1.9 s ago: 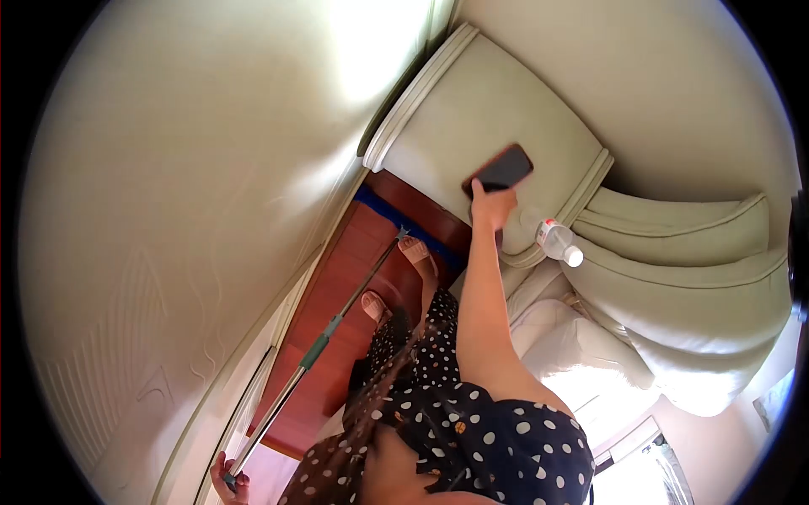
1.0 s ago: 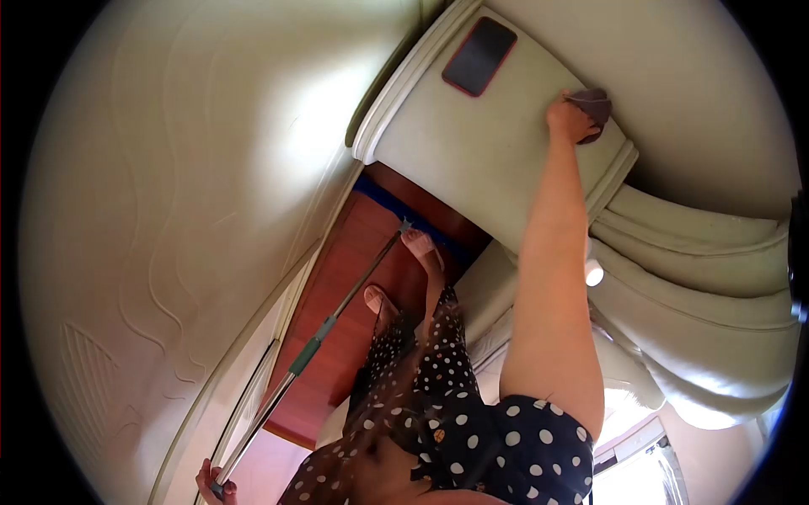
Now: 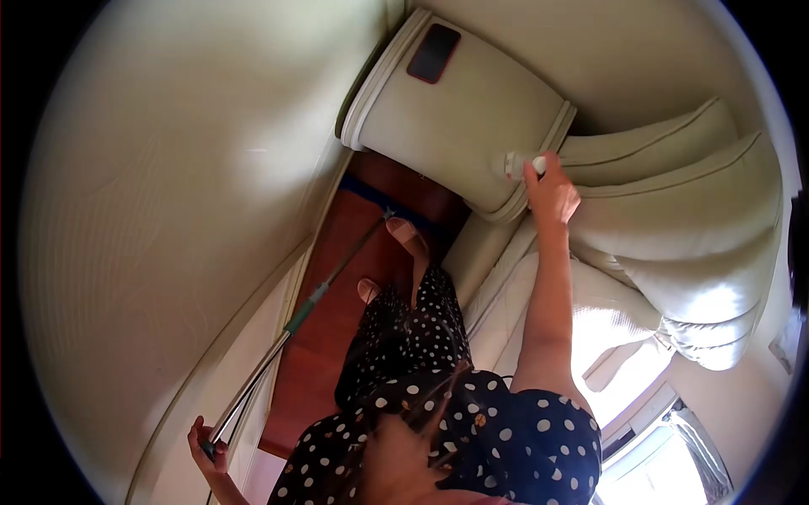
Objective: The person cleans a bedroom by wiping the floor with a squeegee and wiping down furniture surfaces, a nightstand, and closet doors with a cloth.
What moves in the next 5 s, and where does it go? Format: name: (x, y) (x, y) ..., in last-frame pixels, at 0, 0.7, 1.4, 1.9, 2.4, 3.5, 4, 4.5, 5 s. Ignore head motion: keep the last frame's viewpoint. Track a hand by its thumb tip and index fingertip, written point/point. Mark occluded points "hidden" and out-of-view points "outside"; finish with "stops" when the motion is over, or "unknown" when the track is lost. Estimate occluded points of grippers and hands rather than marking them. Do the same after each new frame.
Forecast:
dark purple cleaning cloth: (501, 145) (532, 52) (569, 70) (547, 91) hidden (612, 105) (675, 120) (682, 166) (686, 212)
clear plastic water bottle: (522, 165) (510, 36) (501, 47) stops
long-handled squeegee with blue head: (302, 313) (294, 312) (312, 295) (288, 301) hidden (278, 291) (274, 316) (277, 358) (304, 365)
left hand: (191, 427)/(200, 418) (184, 429)/(192, 419) (194, 419)/(199, 407) (171, 437)/(179, 431) unknown
right hand: (528, 166)/(546, 161) (506, 20)/(539, 7) (539, 60)/(552, 50) (517, 101)/(533, 87) unknown

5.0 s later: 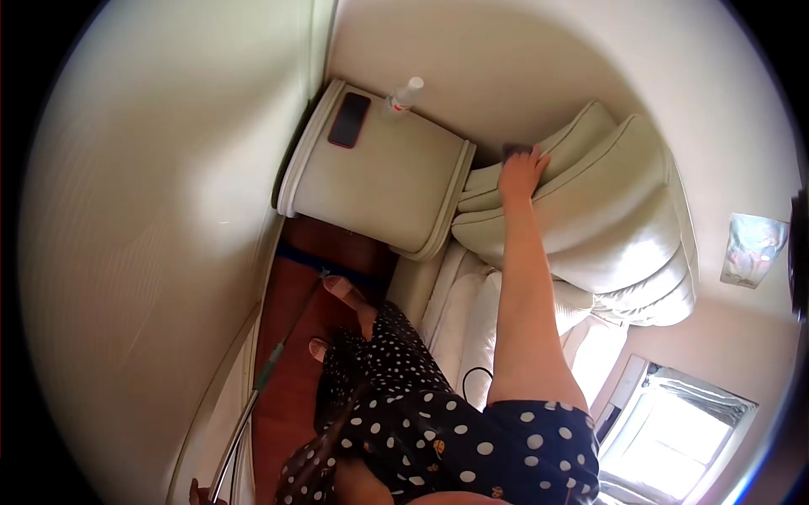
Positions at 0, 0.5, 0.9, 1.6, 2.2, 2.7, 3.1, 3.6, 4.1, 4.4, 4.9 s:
dark purple cleaning cloth: (518, 154) (528, 113) (445, 175) (433, 135) (435, 114) (441, 170) (423, 222) (396, 235) (368, 194) (285, 177) (283, 251)
long-handled squeegee with blue head: (267, 370) (273, 356) (258, 356) (251, 335) (270, 297) (264, 344) (275, 332) (272, 347) (237, 350) (224, 347) (173, 383)
left hand: (185, 489)/(189, 479) (202, 461)/(204, 452) (193, 467)/(191, 458) (179, 435)/(165, 424) (194, 361)/(197, 358) (180, 451)/(178, 442) (189, 437)/(187, 427) (195, 445)/(195, 436) (156, 450)/(158, 440) (144, 441)/(148, 433) (112, 471)/(116, 464)
right hand: (513, 164)/(519, 158) (510, 143)/(522, 135) (444, 186)/(451, 185) (433, 147)/(436, 144) (438, 117)/(441, 118) (433, 177)/(435, 179) (417, 234)/(420, 231) (411, 235)/(399, 231) (352, 204)/(367, 191) (268, 188)/(276, 170) (287, 255)/(282, 252)

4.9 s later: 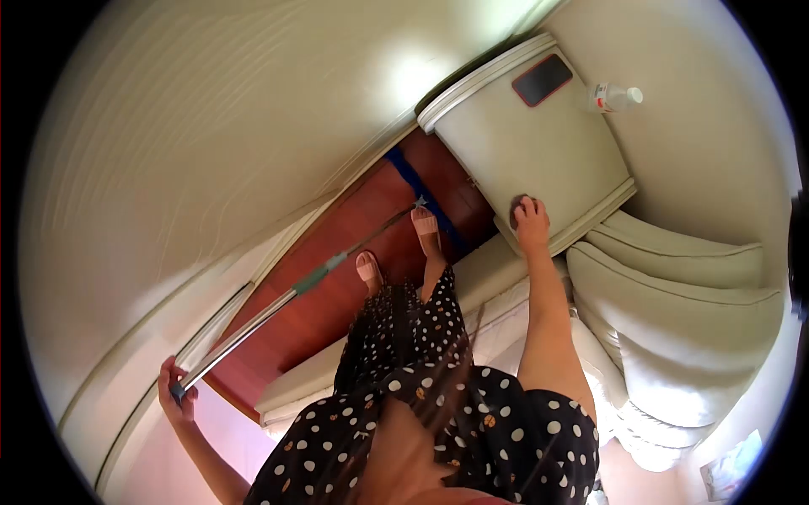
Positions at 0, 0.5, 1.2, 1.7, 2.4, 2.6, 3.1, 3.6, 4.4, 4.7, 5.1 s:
dark purple cleaning cloth: (521, 210) (305, 299) hidden hidden hidden hidden hidden hidden hidden hidden hidden
long-handled squeegee with blue head: (312, 279) (283, 294) (293, 304) (344, 263) (277, 292) (275, 306) (312, 263) (308, 262) (284, 320) (284, 343) (302, 287)
left hand: (162, 370)/(172, 358) (226, 330)/(230, 324) (250, 309)/(250, 315) (285, 280)/(289, 287) (223, 315)/(225, 319) (223, 319)/(223, 322) (257, 296)/(261, 300) (250, 297)/(249, 298) (242, 347)/(244, 348) (245, 388)/(247, 381) (291, 353)/(282, 341)
right hand: (521, 216)/(519, 210) (307, 292)/(308, 280) (321, 296)/(320, 290) (354, 261)/(353, 259) (299, 277)/(301, 276) (302, 295)/(304, 293) (321, 255)/(322, 254) (322, 259)/(323, 256) (306, 307)/(307, 306) (302, 320)/(304, 318) (312, 265)/(313, 262)

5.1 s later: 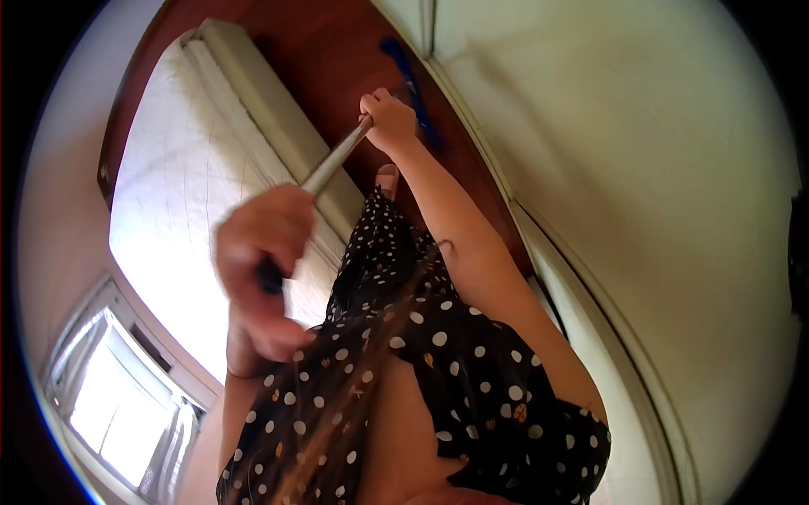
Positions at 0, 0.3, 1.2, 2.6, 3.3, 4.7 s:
long-handled squeegee with blue head: (358, 133) (375, 86) (558, 286) (698, 427) outside (480, 232)
cream sliding closet door with embossed pattern: (594, 328) (594, 328) hidden hidden hidden (372, 59)
left hand: (319, 331)/(285, 269) (279, 94)/(271, 95) unknown
right hand: (364, 116)/(368, 111) (474, 183)/(477, 161) (722, 165)/(737, 168) unknown

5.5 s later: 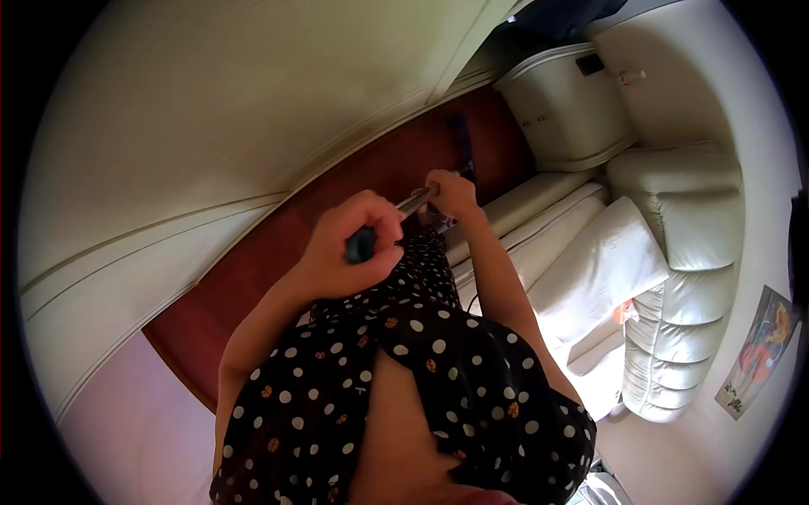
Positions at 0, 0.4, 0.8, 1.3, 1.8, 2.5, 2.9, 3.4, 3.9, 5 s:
dark purple cleaning cloth: (436, 218) (471, 170) (471, 95) (304, 65) (330, 61) (409, 26) outside outside hidden outside
long-handled squeegee with blue head: (427, 194) (467, 136) (502, 59) (215, 30) (120, 87) (171, 118) (124, 102) hidden hidden hidden
left hand: (395, 245)/(389, 226) (437, 134)/(428, 122) outside (87, 81)/(94, 69) unknown
right hand: (432, 188)/(431, 183) (469, 148)/(469, 141) (471, 88)/(469, 86) (292, 50)/(303, 60) (340, 48)/(334, 52) (418, 13)/(418, 15) outside outside outside outside

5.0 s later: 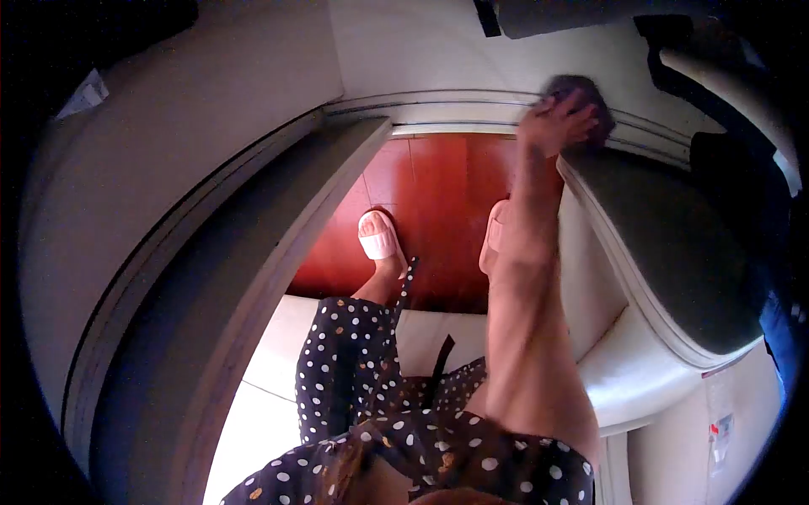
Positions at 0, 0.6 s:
dark purple cleaning cloth: (580, 109) (489, 107)
right hand: (553, 96)/(581, 90) (470, 115)/(483, 96)

